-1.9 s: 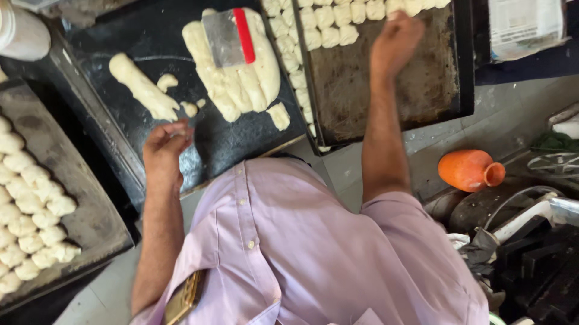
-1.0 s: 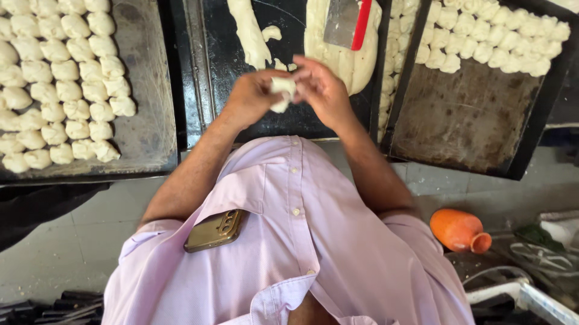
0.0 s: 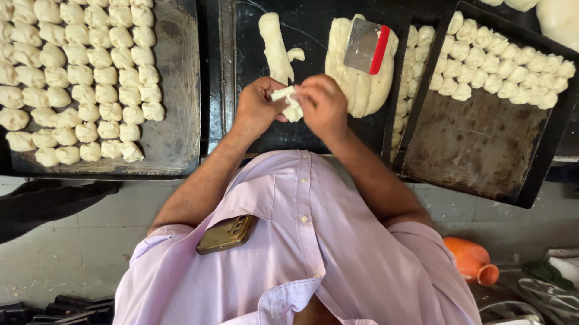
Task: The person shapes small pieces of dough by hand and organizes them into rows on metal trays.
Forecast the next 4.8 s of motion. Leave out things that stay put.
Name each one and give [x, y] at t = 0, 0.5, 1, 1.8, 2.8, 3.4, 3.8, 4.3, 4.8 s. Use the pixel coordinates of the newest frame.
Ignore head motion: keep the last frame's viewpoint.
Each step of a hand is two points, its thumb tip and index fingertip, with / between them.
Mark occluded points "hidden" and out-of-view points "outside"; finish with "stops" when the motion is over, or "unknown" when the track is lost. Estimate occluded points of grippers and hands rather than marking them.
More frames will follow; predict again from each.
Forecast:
long dough strip: hidden hidden hidden hidden hidden hidden [339, 61] [339, 61] [327, 69]
small dough piece: [289, 102] [285, 91] [297, 107] [285, 96] [408, 95] [519, 104] hidden hidden hidden
left hand: [289, 98]/[287, 91] [293, 99]/[291, 84] [289, 102]/[286, 96] [285, 106]/[280, 81] [302, 92]/[306, 84] [313, 99]/[316, 92] [295, 94]/[297, 87] [263, 95]/[264, 90] [299, 90]/[296, 80]
right hand: [294, 96]/[297, 87] [297, 89]/[292, 79] [294, 116]/[299, 111] [292, 89]/[296, 86] [408, 103]/[428, 88] [520, 102]/[516, 102] [366, 97]/[377, 79] [347, 19]/outside [325, 49]/[327, 33]

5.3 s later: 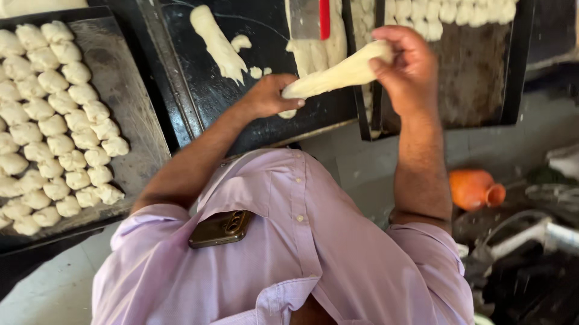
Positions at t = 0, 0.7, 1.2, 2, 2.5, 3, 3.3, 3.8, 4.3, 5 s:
dough scraper with red handle: [309, 18] [309, 18] [309, 18] [309, 18] outside [301, 50] [296, 95] [327, 91] [346, 85] [346, 18]
long dough strip: [335, 75] [309, 98] [310, 97] [306, 84] [299, 74] [299, 74] [299, 74] hidden hidden hidden
small dough piece: hidden hidden hidden hidden hidden hidden [263, 104] [258, 104] [265, 94] [255, 88]
left hand: [300, 105]/[300, 92] [283, 118]/[275, 114] [276, 115]/[262, 106] [242, 104]/[242, 96] [230, 107]/[225, 103] [240, 97]/[235, 93] [254, 99]/[248, 95] [261, 107]/[249, 99] [255, 88]/[249, 83] [256, 87]/[252, 76]
right hand: [365, 60]/[373, 36] [335, 110]/[327, 95] [307, 123]/[295, 108] [276, 119]/[259, 109] outside [300, 47]/[306, 15] [294, 88]/[294, 66] [331, 80]/[335, 60] [353, 71]/[355, 55] [350, 2]/outside

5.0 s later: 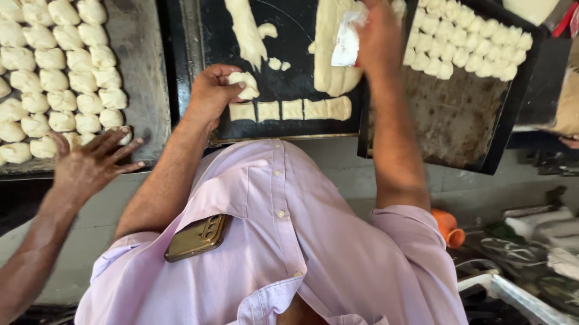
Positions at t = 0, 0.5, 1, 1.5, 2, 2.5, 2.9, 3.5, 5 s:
small dough piece: [242, 85] [226, 91] [233, 85] [262, 87] [260, 86] [253, 87] [277, 83] [519, 84] hidden
small dough piece: [242, 111] [242, 111] [242, 111] [242, 111] [242, 111] [242, 111] [242, 111] [242, 111] [224, 72]
tiny dough scrap: [274, 63] [276, 68] [274, 80] hidden hidden hidden hidden hidden hidden
left hand: [244, 84]/[242, 72] [228, 94]/[222, 81] [235, 90]/[227, 76] [262, 92]/[257, 71] [260, 88]/[266, 76] [256, 90]/[258, 79] [267, 89]/[276, 77] [256, 100]/[249, 90] [225, 79]/[221, 66]
right hand: [356, 27]/[372, 8] [292, 68]/[289, 61] [278, 85]/[270, 77] [266, 82]/[267, 73] [266, 82]/[267, 68] [263, 88]/[263, 77] [281, 97]/[284, 85] [512, 93]/[531, 92] [256, 63]/[253, 63]

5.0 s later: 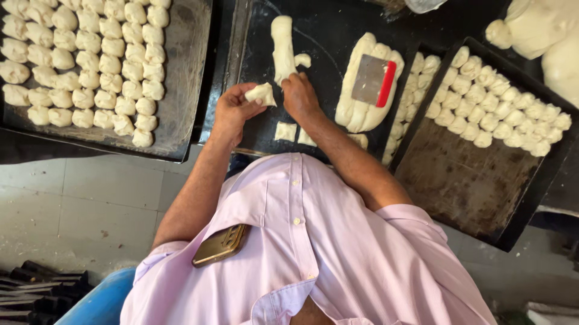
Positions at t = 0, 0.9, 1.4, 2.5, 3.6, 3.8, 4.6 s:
small dough piece: [261, 94] [296, 105] [295, 100] [290, 100] outside outside outside
small dough piece: [286, 132] [286, 132] [286, 132] [286, 132] [286, 132] [286, 132] [262, 101]
left hand: [260, 100]/[258, 88] [298, 106]/[302, 95] [303, 107]/[306, 87] [293, 108]/[290, 89] [221, 126]/[221, 118] [234, 124]/[233, 117] [261, 109]/[258, 94]
right hand: [290, 90]/[287, 89] [301, 113]/[309, 102] [312, 102]/[307, 94] [299, 97]/[302, 90] outside outside [282, 106]/[281, 95]

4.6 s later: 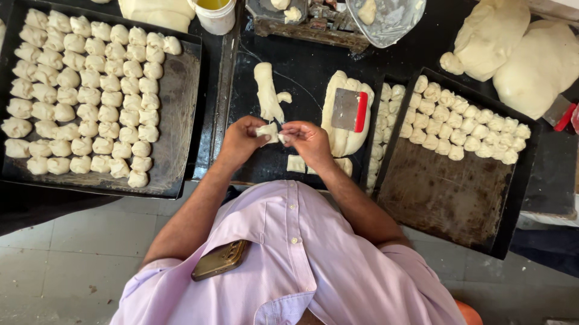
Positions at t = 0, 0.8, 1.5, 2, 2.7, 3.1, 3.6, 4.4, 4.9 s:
small dough piece: [268, 132] [244, 130] [273, 124] [284, 128] [313, 131] [372, 153] [516, 181] hidden hidden
small dough piece: [296, 163] [296, 163] [296, 163] [296, 163] [296, 163] [296, 163] [306, 175] [269, 108] [276, 117]
left hand: [268, 139]/[264, 126] [247, 131]/[245, 120] [273, 129]/[273, 114] [281, 134]/[289, 122] [295, 131]/[301, 122] [321, 144]/[327, 137] [304, 176]/[300, 167] [268, 109]/[268, 100] [274, 122]/[275, 108]
right hand: [286, 134]/[284, 124] [279, 117]/[277, 113] [280, 122]/[282, 112] [290, 132]/[295, 124] [307, 146]/[307, 139] [353, 156]/[364, 144] [525, 181]/[525, 185] [291, 123]/[289, 116] [288, 114]/[286, 113]

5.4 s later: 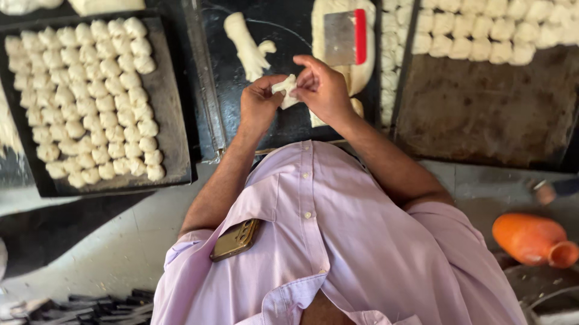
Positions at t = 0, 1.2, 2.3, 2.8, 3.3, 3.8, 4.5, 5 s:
dough scraper with red handle: [345, 37] [345, 37] [345, 37] [345, 37] [345, 37] [345, 37] [348, 43] [369, 67]
small dough piece: [287, 91] [293, 100] [318, 90] [553, 70] hidden hidden hidden hidden
small dough piece: [317, 118] hidden hidden [320, 120] [322, 107] [311, 107] [308, 103] [296, 102]
left hand: [286, 93]/[285, 78] [291, 98]/[287, 91] [318, 98]/[325, 84] [318, 119]/[310, 105] [316, 111]/[319, 94] [312, 110]/[314, 99] [309, 103]/[309, 94] [297, 101]/[298, 93]
right hand: [294, 92]/[295, 73] [300, 116]/[303, 113] [331, 101]/[336, 89] [573, 81]/outside [547, 88]/[538, 88] [365, 104]/[370, 96] [351, 50]/[382, 33] [374, 67]/[383, 51]

